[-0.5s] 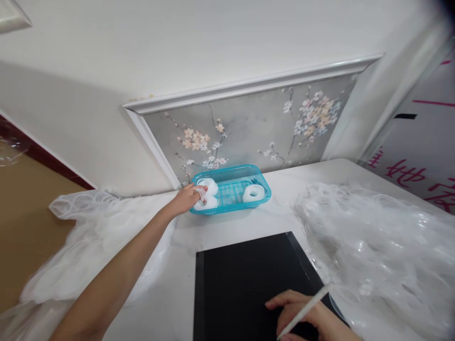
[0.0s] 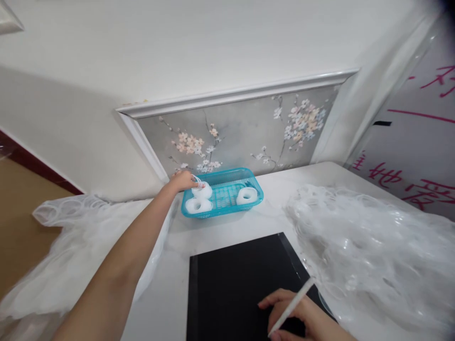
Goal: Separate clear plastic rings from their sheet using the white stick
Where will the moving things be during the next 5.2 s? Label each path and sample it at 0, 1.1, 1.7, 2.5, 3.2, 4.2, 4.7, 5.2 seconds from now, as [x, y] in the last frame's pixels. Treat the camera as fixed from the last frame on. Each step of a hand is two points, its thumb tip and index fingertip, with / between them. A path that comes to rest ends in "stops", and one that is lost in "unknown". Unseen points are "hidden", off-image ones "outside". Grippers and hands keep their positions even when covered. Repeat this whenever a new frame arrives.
white stick: [291, 307] [291, 307] outside outside [209, 269] [200, 278] [289, 300] outside
clear plastic ring sheet: hidden hidden hidden hidden hidden [101, 244] [200, 243] [255, 333]
left hand: [203, 187]/[195, 186] [200, 184]/[198, 183] [118, 246]/[115, 245] [121, 265]/[114, 267] [183, 245]/[183, 250] [66, 216]/[68, 216] [1, 178]/[7, 174] [120, 169]/[115, 158]
right hand: [275, 334]/[272, 335] [276, 337]/[272, 335] outside outside [196, 270]/[197, 266] [170, 267]/[179, 278] unknown

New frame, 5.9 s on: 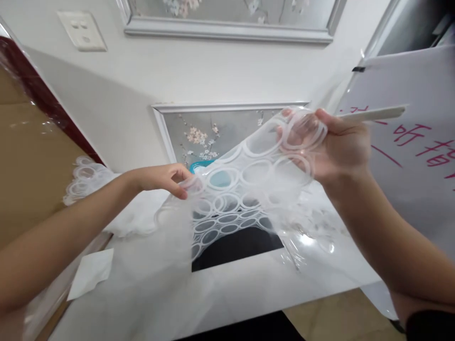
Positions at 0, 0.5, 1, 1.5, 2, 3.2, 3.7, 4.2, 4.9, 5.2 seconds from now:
white stick: [366, 116] [307, 121] [267, 212] [256, 189] [255, 192] [218, 218] [218, 221] [217, 234] [234, 220] [232, 221]
clear plastic ring sheet: [242, 189] [228, 170] [233, 224] [228, 217] [229, 209] [224, 218] stops
left hand: [188, 200]/[185, 198] [189, 167]/[178, 165] [196, 220]/[189, 223] [190, 188]/[189, 191] [208, 202]/[209, 195] [204, 247]/[199, 227] [206, 254]/[201, 228] [205, 256]/[199, 225] [217, 250]/[210, 217] [221, 246]/[214, 218]
right hand: [315, 113]/[318, 121] [283, 119]/[280, 124] [259, 212]/[262, 213] [252, 188]/[250, 188] [247, 193]/[250, 191] [207, 222]/[207, 228] [207, 227]/[211, 237] [205, 242]/[201, 243] [220, 229]/[221, 233] [219, 229]/[219, 234]

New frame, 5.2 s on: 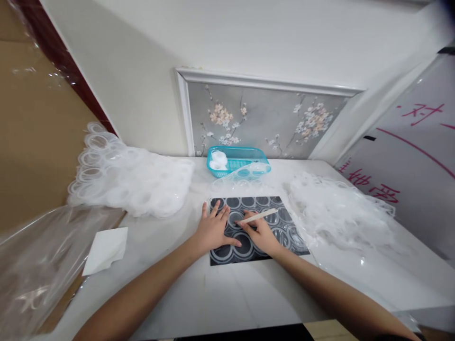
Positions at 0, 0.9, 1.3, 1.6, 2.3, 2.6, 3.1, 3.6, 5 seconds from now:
white stick: [257, 217] [274, 215] [274, 216] [271, 225] [282, 217] [283, 217] [304, 193] [291, 212] [321, 191]
left hand: [240, 240]/[232, 209] [253, 233]/[243, 204] [257, 235]/[247, 205] [258, 235]/[247, 204] [274, 229]/[258, 201] [274, 232]/[261, 203] stops
right hand: [241, 222]/[239, 228] [263, 217]/[262, 222] [261, 220]/[257, 221] [259, 227]/[253, 224] [276, 219]/[274, 223] [275, 219]/[271, 220] [290, 200]/[286, 201] [277, 217]/[275, 219] [311, 194]/[308, 193]

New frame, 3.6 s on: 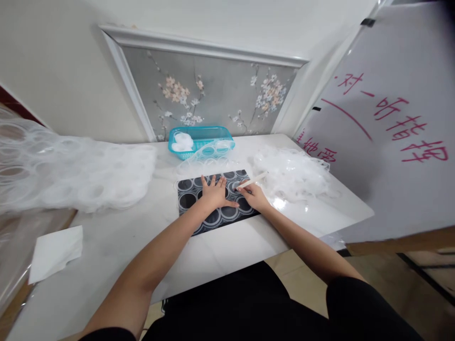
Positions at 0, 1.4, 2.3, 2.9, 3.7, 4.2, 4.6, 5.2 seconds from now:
white stick: [251, 181] [274, 159] [256, 180] [311, 149] [284, 190] [281, 174] [276, 192] [269, 196]
left hand: [238, 203]/[228, 179] [239, 202]/[227, 179] [248, 198]/[240, 176] [251, 193]/[243, 173] [272, 169]/[269, 166] [261, 166]/[263, 154] [256, 175]/[266, 167] [249, 212]/[257, 211]
right hand: [239, 187]/[239, 190] [267, 163]/[265, 163] [250, 183]/[248, 186] [299, 155]/[295, 156] [277, 193]/[273, 200] [277, 173]/[278, 183] [268, 192]/[264, 197] [262, 197]/[261, 204]

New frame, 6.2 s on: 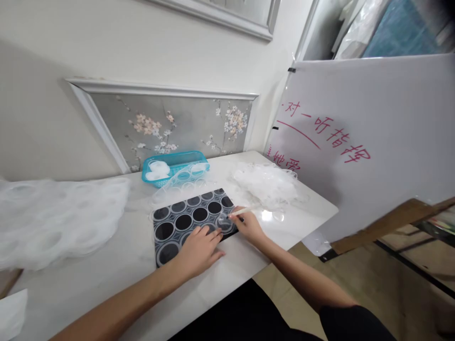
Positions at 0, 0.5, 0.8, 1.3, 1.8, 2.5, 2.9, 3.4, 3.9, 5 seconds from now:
white stick: [242, 211] [236, 222] [234, 234] [229, 212] [223, 226] [222, 227] [219, 237] [211, 227] [208, 234] [188, 237]
left hand: [225, 253]/[225, 236] [223, 264]/[220, 238] [224, 269]/[221, 239] [219, 281]/[214, 244] [213, 285]/[209, 252] [213, 292]/[209, 251] [213, 293]/[210, 250] [205, 301]/[202, 257] [200, 304]/[196, 265] [189, 308]/[184, 273]
right hand: [233, 212]/[233, 219] [225, 225]/[227, 231] [225, 233]/[220, 235] [219, 215]/[218, 220] [208, 235]/[210, 240] [207, 236]/[208, 240] [208, 243]/[203, 245] [200, 229]/[196, 233] [194, 250]/[191, 251] [176, 259]/[174, 261]

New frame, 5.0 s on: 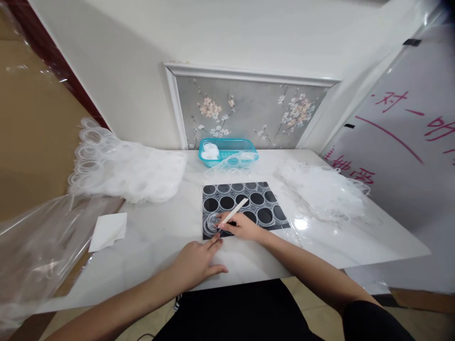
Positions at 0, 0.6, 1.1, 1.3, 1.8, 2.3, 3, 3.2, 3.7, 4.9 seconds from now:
white stick: [232, 213] [233, 235] [311, 164] [318, 169] [227, 194] [217, 220] [242, 197] [242, 199] [241, 202] [257, 197]
left hand: [225, 269]/[222, 241] [225, 268]/[221, 240] [222, 257]/[222, 240] [221, 232]/[222, 220] [215, 234]/[215, 218] [214, 236]/[214, 222] [223, 231]/[223, 215] [223, 231]/[224, 215] [224, 231]/[223, 216] [229, 226]/[228, 213]
right hand: [221, 227]/[218, 228] [220, 235]/[218, 237] [291, 163]/[289, 164] [298, 170]/[302, 172] [215, 204]/[213, 202] [219, 203]/[212, 206] [228, 203]/[227, 209] [228, 205]/[227, 209] [227, 207]/[224, 209] [247, 200]/[245, 203]

